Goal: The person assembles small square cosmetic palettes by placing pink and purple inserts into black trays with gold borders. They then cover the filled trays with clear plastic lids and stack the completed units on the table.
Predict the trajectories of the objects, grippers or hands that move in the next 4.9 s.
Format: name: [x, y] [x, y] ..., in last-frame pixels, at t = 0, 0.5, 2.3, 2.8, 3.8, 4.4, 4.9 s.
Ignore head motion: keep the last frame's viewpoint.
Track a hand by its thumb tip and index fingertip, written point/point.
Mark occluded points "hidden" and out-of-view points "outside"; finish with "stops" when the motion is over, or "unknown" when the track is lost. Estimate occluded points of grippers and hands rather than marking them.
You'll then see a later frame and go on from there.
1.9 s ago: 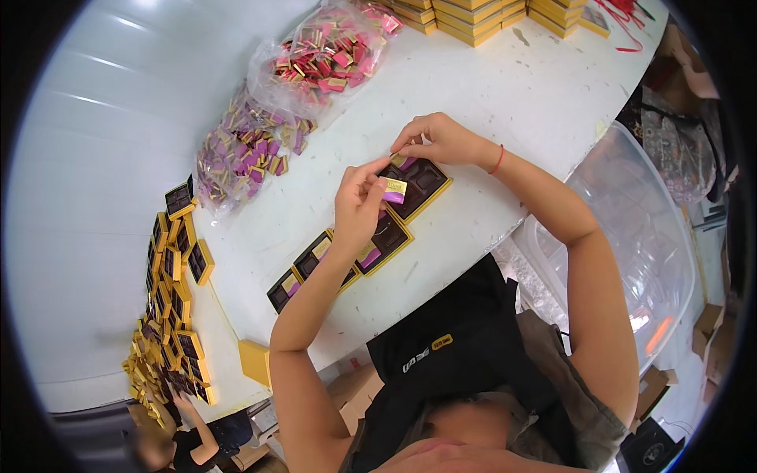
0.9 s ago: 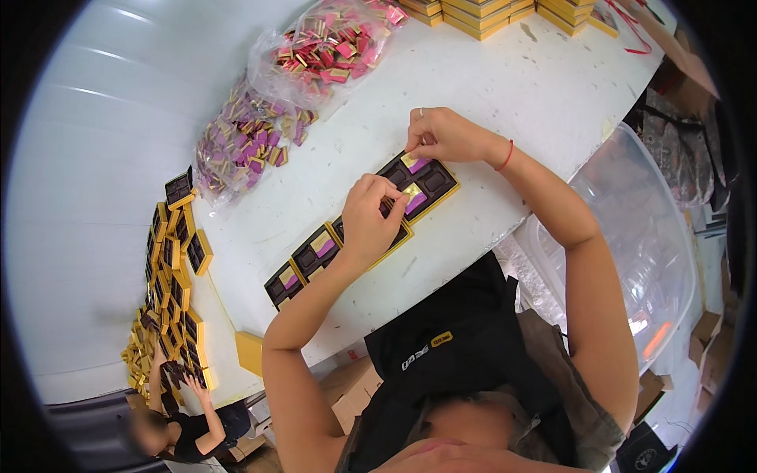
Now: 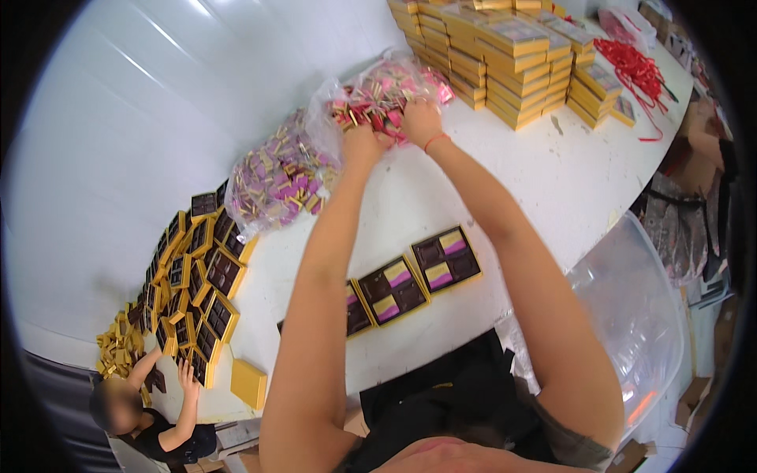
pink and gold insert: hidden [349, 150] [291, 333] stops
pink and gold insert: hidden [401, 113] [310, 332] [318, 344] hidden [318, 342] [318, 342]
pink and gold insert: hidden hidden hidden hidden hidden [327, 269] [325, 308]
pink and gold insert: hidden hidden hidden hidden [412, 124] [367, 234] [354, 301]
left hand: [382, 138]/[373, 135] [349, 154]/[356, 146] [299, 332]/[296, 325] [300, 334]/[296, 326] [394, 144]/[383, 146] [326, 284]/[313, 268] [330, 320]/[317, 306]
right hand: [409, 115]/[411, 110] [401, 116]/[400, 116] [321, 332]/[314, 328] [325, 341]/[314, 334] [408, 127]/[412, 126] [373, 244]/[372, 234] [354, 300]/[348, 296]

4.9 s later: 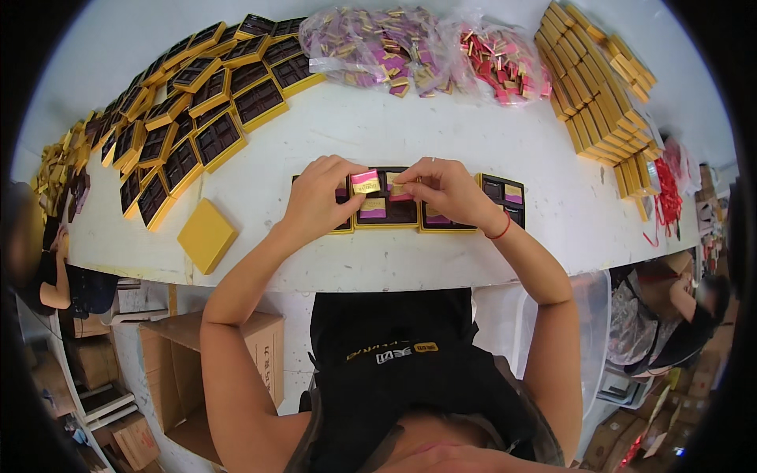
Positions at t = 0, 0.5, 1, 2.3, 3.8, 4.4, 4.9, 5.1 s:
pink and gold insert: [365, 181] [373, 166] [368, 164] [378, 175] [372, 183] stops
pink and gold insert: [401, 190] [398, 210] stops
pink and gold insert: hidden hidden hidden hidden hidden [438, 151] [445, 170] [422, 175]
pink and gold insert: hidden hidden hidden hidden hidden [492, 170] [535, 171] [518, 165]
left hand: [363, 196]/[359, 174] [369, 180]/[385, 163] [368, 176]/[379, 163] [368, 221]/[354, 163] [363, 221]/[365, 170] [439, 157]/[436, 148] [439, 177]/[434, 167] [430, 179]/[423, 167]
right hand: [405, 188]/[400, 181] [403, 211]/[405, 205] [399, 231]/[403, 212] [374, 172]/[369, 162] [514, 82]/[511, 74] [486, 141]/[477, 131] [552, 143]/[529, 139] [537, 141]/[513, 135]

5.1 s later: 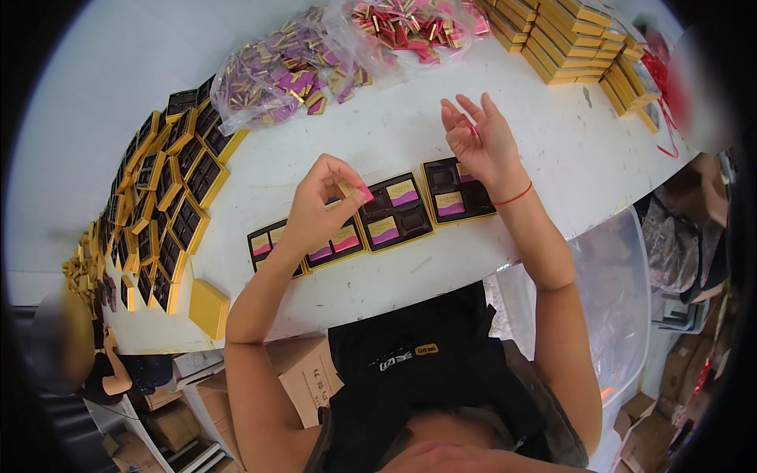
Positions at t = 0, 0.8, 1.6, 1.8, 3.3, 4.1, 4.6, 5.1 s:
pink and gold insert: [356, 193] hidden hidden hidden [380, 202] stops
pink and gold insert: [472, 129] [452, 146] [380, 191] [386, 210] hidden [413, 231] stops
pink and gold insert: hidden hidden hidden hidden [444, 46] [446, 176] stops
pink and gold insert: hidden hidden hidden hidden hidden hidden [410, 50] [455, 199]
left hand: [363, 196]/[351, 186] [391, 248]/[384, 198] [383, 183]/[379, 171] [390, 199]/[389, 187] [410, 249]/[421, 223] [401, 78]/[404, 64] [408, 47]/[412, 45] [440, 177]/[461, 173]
right hand: [483, 92]/[455, 97] [463, 96]/[427, 102] [404, 165]/[371, 148] [408, 202]/[379, 176] [443, 60]/[438, 53] [449, 179]/[444, 159] [458, 150]/[458, 123] [464, 196]/[446, 156]

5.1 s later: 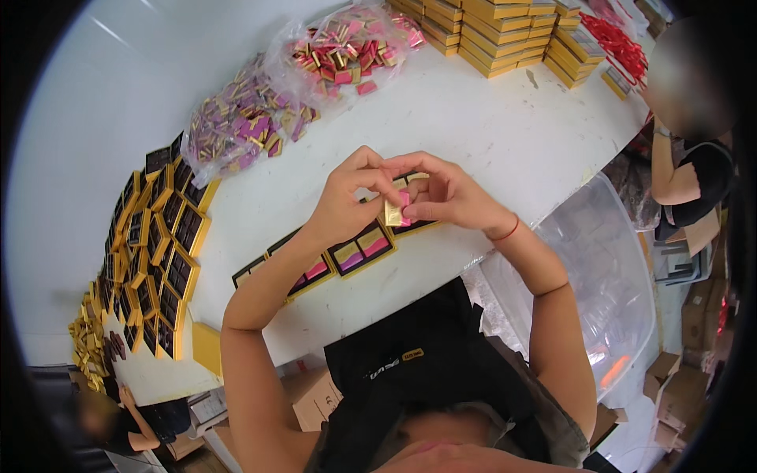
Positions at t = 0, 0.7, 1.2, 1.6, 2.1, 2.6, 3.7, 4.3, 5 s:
pink and gold insert: [397, 210] [431, 210] stops
clear plastic lid: hidden hidden hidden hidden hidden hidden hidden [222, 240] [254, 285]
clear plastic lids (spare bunch): hidden hidden hidden hidden hidden hidden [351, 122] [311, 162] [311, 162]
left hand: [386, 193]/[402, 185] [409, 234]/[393, 171] [356, 331]/[358, 295] [344, 339]/[344, 317] [386, 335]/[391, 319] [378, 334]/[380, 320] [345, 176]/[332, 158] [227, 261]/[219, 233] [287, 309]/[265, 264]
right hand: [408, 206]/[383, 174] [436, 218]/[433, 205] [578, 260]/[594, 266] [544, 291]/[574, 273] [553, 284]/[563, 246] [558, 267]/[569, 229] [371, 134]/[384, 95] [381, 156]/[401, 107] [321, 292]/[289, 254]

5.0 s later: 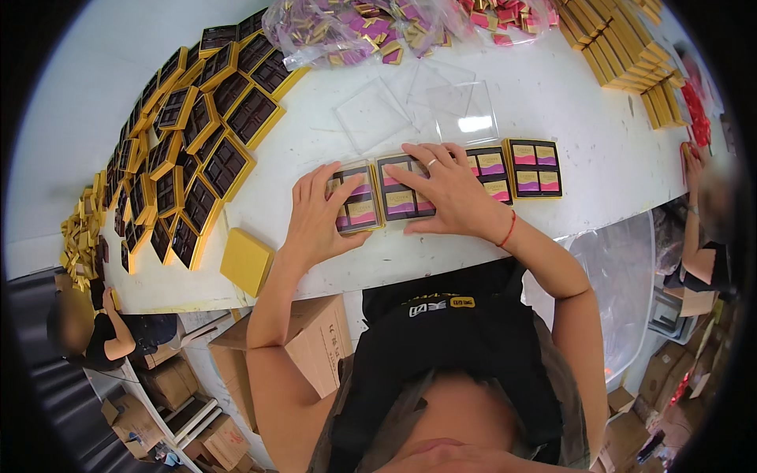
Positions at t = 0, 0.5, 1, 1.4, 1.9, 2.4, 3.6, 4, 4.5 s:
black tray with gold border: [535, 169] [535, 169] [535, 169] [535, 169] [535, 169] [525, 171] [534, 167] [532, 167] [558, 174]
purple and gold insert: [528, 181] [528, 181] [528, 181] [528, 181] [528, 181] [528, 181] [533, 178] [531, 177] [552, 184]
pink and gold insert: [549, 181] [549, 181] [549, 181] [549, 181] hidden hidden hidden hidden [569, 192]
clear plastic lid: [373, 116] [373, 116] [380, 110] [471, 131] [514, 172] [474, 189] [478, 179] [478, 186] [499, 176]
clear plastic lid: [462, 112] [462, 112] [460, 105] [518, 109] [529, 170] [527, 170] [535, 167] [533, 167] [560, 175]
left hand: [360, 231]/[360, 176] [369, 241]/[366, 182] [385, 136]/[369, 80] [464, 191]/[439, 70] [511, 209]/[471, 115] [437, 226]/[434, 151] [447, 217]/[471, 158] [448, 220]/[476, 166] [478, 215]/[488, 143]
right hand: [412, 222]/[395, 173] [402, 232]/[384, 177] [459, 140]/[437, 93] [536, 105]/[526, 81] [512, 204]/[520, 156] [517, 194]/[512, 152] [530, 196]/[520, 148] [530, 196]/[522, 146] [551, 207]/[551, 153]

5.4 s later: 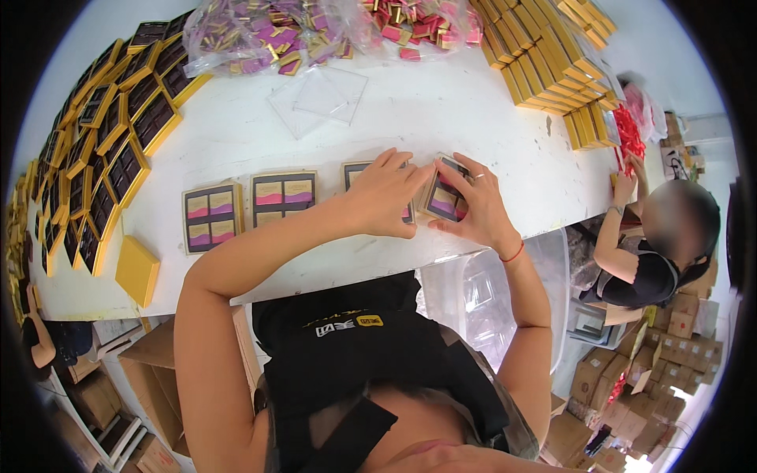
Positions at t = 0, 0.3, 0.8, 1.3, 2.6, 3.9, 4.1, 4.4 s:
black tray with gold border: [213, 218] [213, 218] [213, 218] [213, 218] [197, 232] outside outside hidden
black tray with gold border: [285, 199] [285, 199] [285, 199] [287, 205] [176, 222] outside outside outside
black tray with gold border: [376, 192] [376, 192] [376, 192] [376, 192] [275, 211] [577, 19] [573, 15] hidden
black tray with gold border: [450, 193] [458, 199] [456, 201] [445, 186] [277, 206] [579, 10] [577, 5] hidden
purple and gold insert: [442, 201] [443, 207] [444, 210] [441, 202] [255, 222] hidden hidden hidden
purple and gold insert: hidden [474, 195] [469, 188] [463, 178] [296, 191] hidden hidden hidden
pink and gold insert: hidden [455, 185] [448, 177] [440, 167] [262, 184] hidden hidden hidden
pink and gold insert: [464, 217] [466, 219] [463, 219] [465, 211] [290, 228] hidden hidden hidden
clear plastic lid: [285, 199] [285, 199] [285, 199] [287, 205] [172, 222] outside outside outside
clear plastic lid: [451, 193] [459, 199] [456, 201] [450, 186] [277, 206] hidden hidden hidden
left hand: [409, 225]/[435, 168] [429, 229]/[453, 176] [428, 236]/[448, 184] [322, 224]/[316, 178] [224, 258]/[156, 218] outside outside outside
right hand: [437, 225]/[440, 164] [468, 213]/[501, 169] [449, 230]/[463, 184] [444, 233]/[452, 164] [305, 261]/[286, 173] [637, 7]/outside outside outside

